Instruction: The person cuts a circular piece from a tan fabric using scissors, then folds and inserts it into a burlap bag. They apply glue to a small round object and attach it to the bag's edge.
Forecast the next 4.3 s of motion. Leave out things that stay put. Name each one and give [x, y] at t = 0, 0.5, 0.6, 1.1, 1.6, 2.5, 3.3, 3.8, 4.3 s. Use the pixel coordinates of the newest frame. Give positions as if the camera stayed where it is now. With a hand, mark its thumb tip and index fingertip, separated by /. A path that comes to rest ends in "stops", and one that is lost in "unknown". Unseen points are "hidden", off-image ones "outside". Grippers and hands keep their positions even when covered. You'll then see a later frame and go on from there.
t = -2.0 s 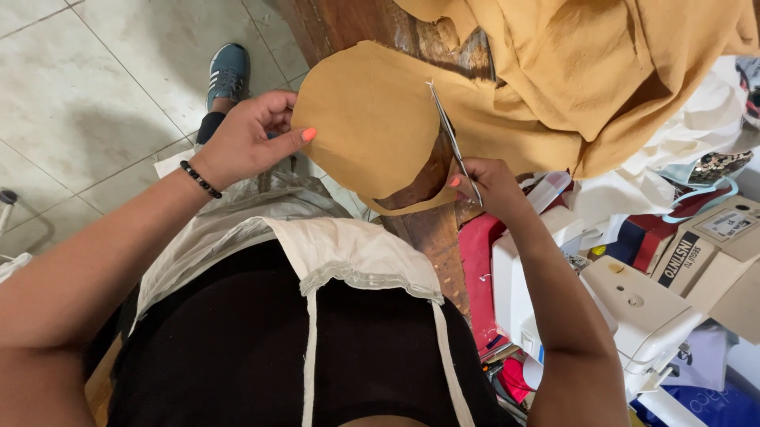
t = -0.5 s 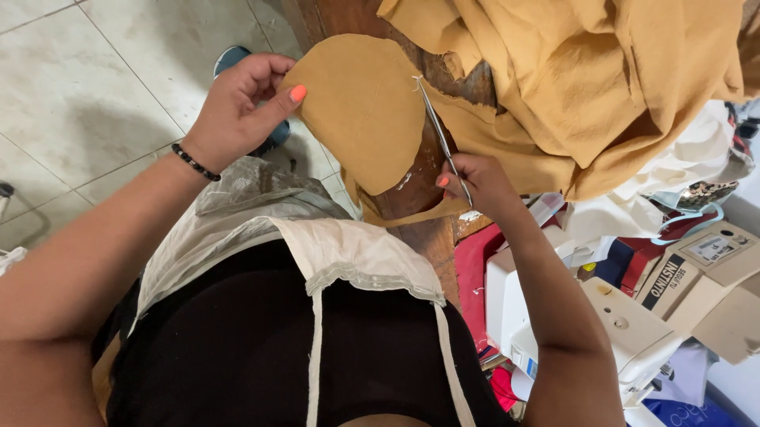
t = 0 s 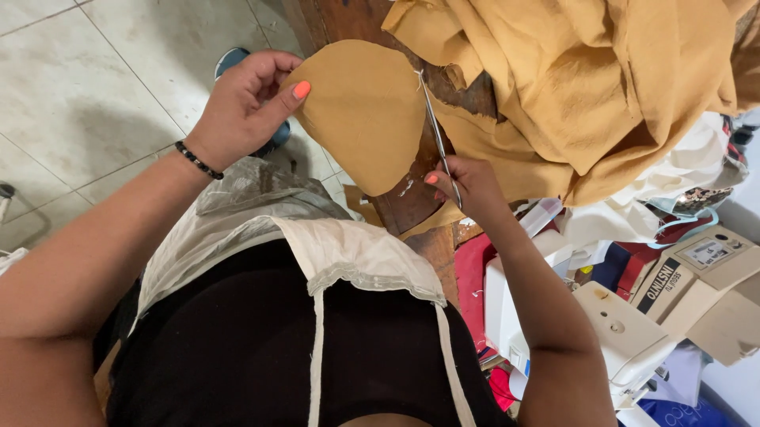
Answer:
metal scissors: [439, 142] [437, 138] [437, 138] [433, 139] [449, 144] [490, 187] [486, 202] [456, 249] [443, 218]
round tan fabric piece: [359, 115] [360, 110] [360, 109] [352, 98] [351, 96] [419, 181] [404, 141] [431, 151] [445, 150]
left hand: [303, 89]/[306, 73] [305, 83]/[308, 67] [304, 81]/[307, 66] [297, 64]/[303, 49] [300, 60]/[306, 64] [511, 153]/[520, 160] [446, 174]/[456, 166] [488, 187]/[479, 180] [490, 184]/[487, 179]
right hand: [427, 175]/[439, 187] [426, 166]/[430, 180] [424, 167]/[430, 179] [419, 171]/[424, 185] [426, 181]/[448, 192] [442, 200]/[441, 180] [458, 184]/[451, 182] [442, 261]/[423, 261] [420, 232]/[417, 250]

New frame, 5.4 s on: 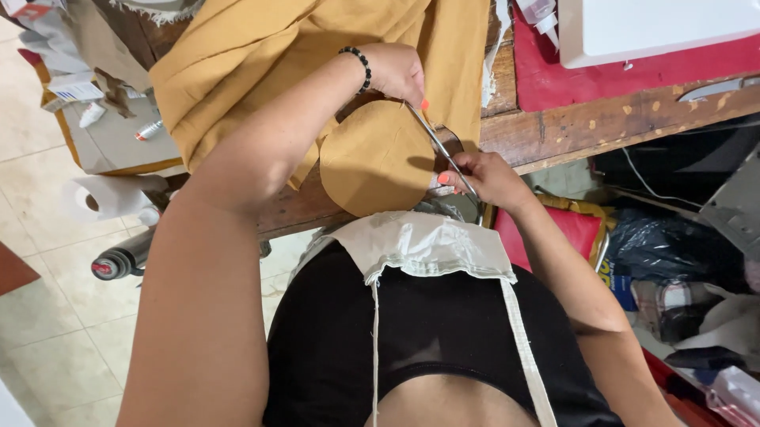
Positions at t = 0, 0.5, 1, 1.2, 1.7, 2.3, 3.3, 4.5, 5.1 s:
metal scissors: [442, 149] [441, 148] [441, 148] [442, 144] [444, 141] [471, 133] [522, 120] stops
round tan fabric piece: [376, 159] [376, 159] [377, 158] [376, 158] [374, 158] [374, 159] [378, 119] [237, 205] outside
large tan cloth: [303, 47] [303, 47] [303, 47] [303, 47] [303, 47] [303, 47] [309, 60] [332, 76] [409, 129]
left hand: [423, 110]/[413, 108] [425, 109]/[416, 106] [427, 108]/[417, 99] [425, 108]/[407, 106] [430, 108]/[423, 99] [439, 49]/[442, 38] [381, 135]/[399, 134] [247, 177]/[248, 170] outside
right hand: [442, 176]/[457, 184] [444, 179]/[458, 188] [446, 181]/[460, 191] [445, 173]/[461, 183] [453, 171]/[471, 180] [484, 169]/[504, 163] [441, 109]/[442, 77] [380, 70]/[377, 55] [445, 94]/outside

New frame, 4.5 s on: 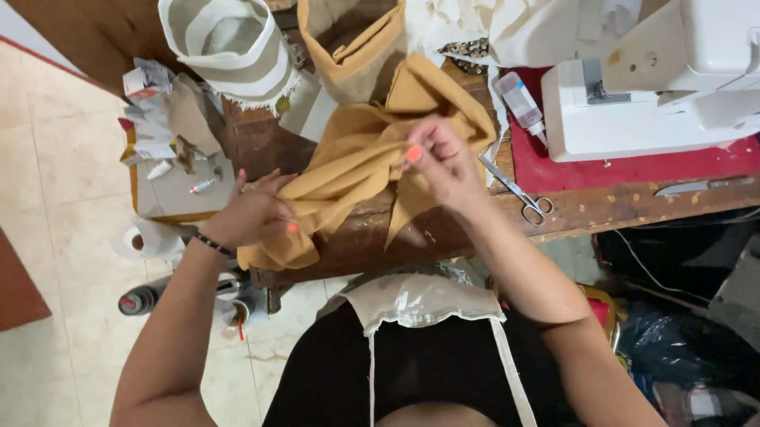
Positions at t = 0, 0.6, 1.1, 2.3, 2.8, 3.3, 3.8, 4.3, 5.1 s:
round tan fabric piece: [279, 249] [561, 88] hidden [267, 290] [239, 271] [339, 219] [346, 182] [363, 199] [363, 209]
large tan cloth: [374, 154] [430, 184] [548, 69] [508, 125] stops
burlap bag with tan lining: [353, 50] [353, 50] [353, 50] [339, 145] [329, 206] [358, 161] [358, 161] [323, 186] [331, 187]
left hand: [292, 227]/[293, 222] [544, 52]/[561, 61] unknown
right hand: [412, 151]/[411, 141] [459, 170]/[468, 65] [541, 94]/[556, 87] [382, 79]/[371, 101] [353, 280]/[343, 235] [358, 197]/[358, 187] [373, 201]/[372, 208] [397, 239]/[383, 226] [386, 228]/[386, 230]

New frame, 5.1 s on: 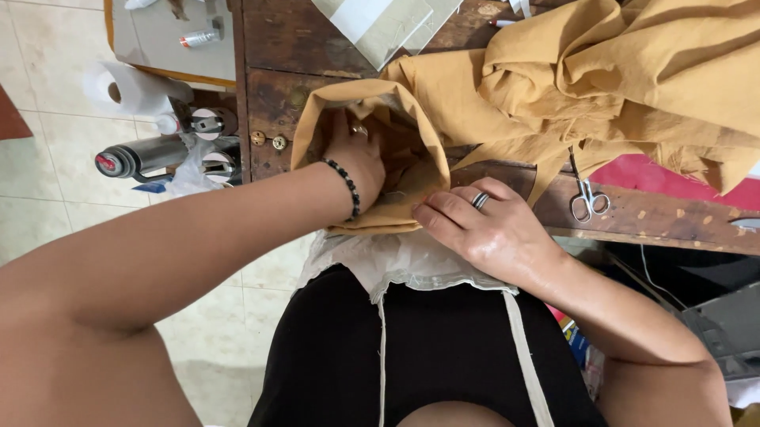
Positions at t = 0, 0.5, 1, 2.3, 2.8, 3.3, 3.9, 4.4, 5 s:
round tan fabric piece: [394, 148] [372, 148] stops
burlap bag with tan lining: [370, 154] [344, 160] [336, 149] [335, 124] [341, 137] [343, 136] [342, 125] [332, 131] [324, 122]
left hand: [362, 184]/[364, 169] [301, 198]/[312, 194] [319, 229]/[330, 228] [330, 218]/[330, 225] [326, 219]/[328, 229] [317, 216]/[322, 206] [306, 194]/[309, 192] [326, 182]/[305, 111] [232, 194]/[243, 162]
right hand: [424, 216]/[423, 213] [438, 209]/[406, 196] [390, 171]/[398, 168] [344, 182]/[346, 165] [395, 169]/[395, 160] [368, 183]/[362, 158] [346, 180]/[331, 169] [342, 178]/[321, 160] [429, 215]/[388, 181]

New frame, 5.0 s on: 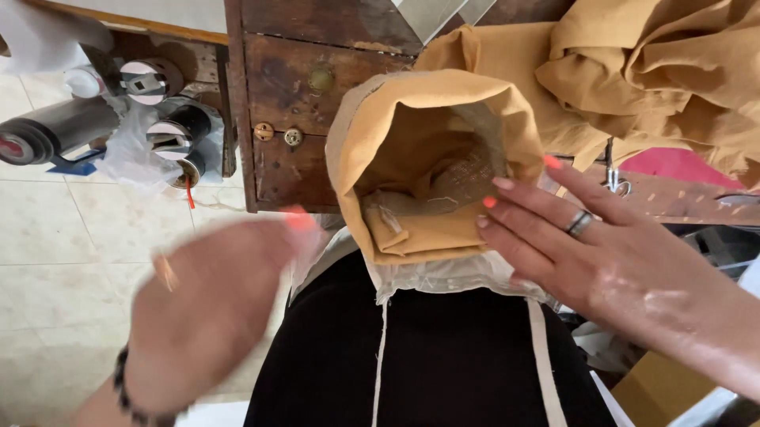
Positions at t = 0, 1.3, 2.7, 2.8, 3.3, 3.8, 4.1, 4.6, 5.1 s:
round tan fabric piece: [410, 154] [410, 154] [410, 154] hidden hidden hidden hidden [382, 189] [442, 213]
burlap bag with tan lining: [433, 166] [441, 168] [446, 182] [428, 169] [425, 152] [429, 163] [427, 166] [427, 187] [465, 216]
left hand: [294, 259]/[316, 222] [455, 137]/[412, 81] [380, 272]/[411, 257] [383, 272]/[401, 260] [390, 268]/[399, 258] [392, 281]/[404, 270] [369, 310]/[383, 299] [333, 330]/[348, 316] [419, 289]/[436, 276]
right hand: [522, 254]/[475, 216] [523, 232]/[516, 246] [485, 233]/[427, 223] [408, 180]/[405, 185] [376, 167]/[381, 158] [454, 161]/[440, 163] [427, 155]/[425, 161] [422, 182]/[438, 193] [608, 268]/[623, 238]

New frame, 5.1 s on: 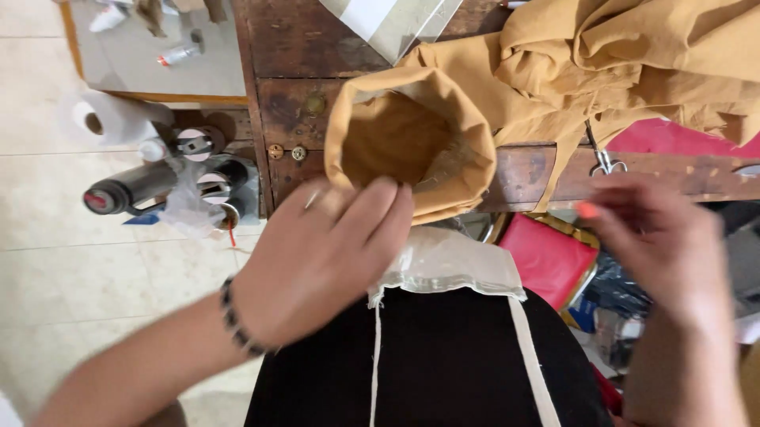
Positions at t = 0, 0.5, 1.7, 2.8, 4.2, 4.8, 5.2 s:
round tan fabric piece: [392, 145] [388, 150] [396, 143] [420, 134] [393, 153] [393, 153] [368, 133]
burlap bag with tan lining: [410, 145] [360, 144] [392, 140] [395, 125] [414, 166] [414, 166] [403, 152]
left hand: [386, 210]/[397, 196] [352, 138]/[358, 142] outside [422, 174]/[437, 144] [219, 207]/[208, 227] [232, 175]/[228, 165] [434, 173]/[433, 194]
right hand: [587, 215]/[594, 184] [555, 198]/[551, 179] [573, 206]/[571, 192] [505, 299]/[510, 286] [515, 247]/[522, 236] [503, 218]/[504, 218] [499, 209]/[497, 198]

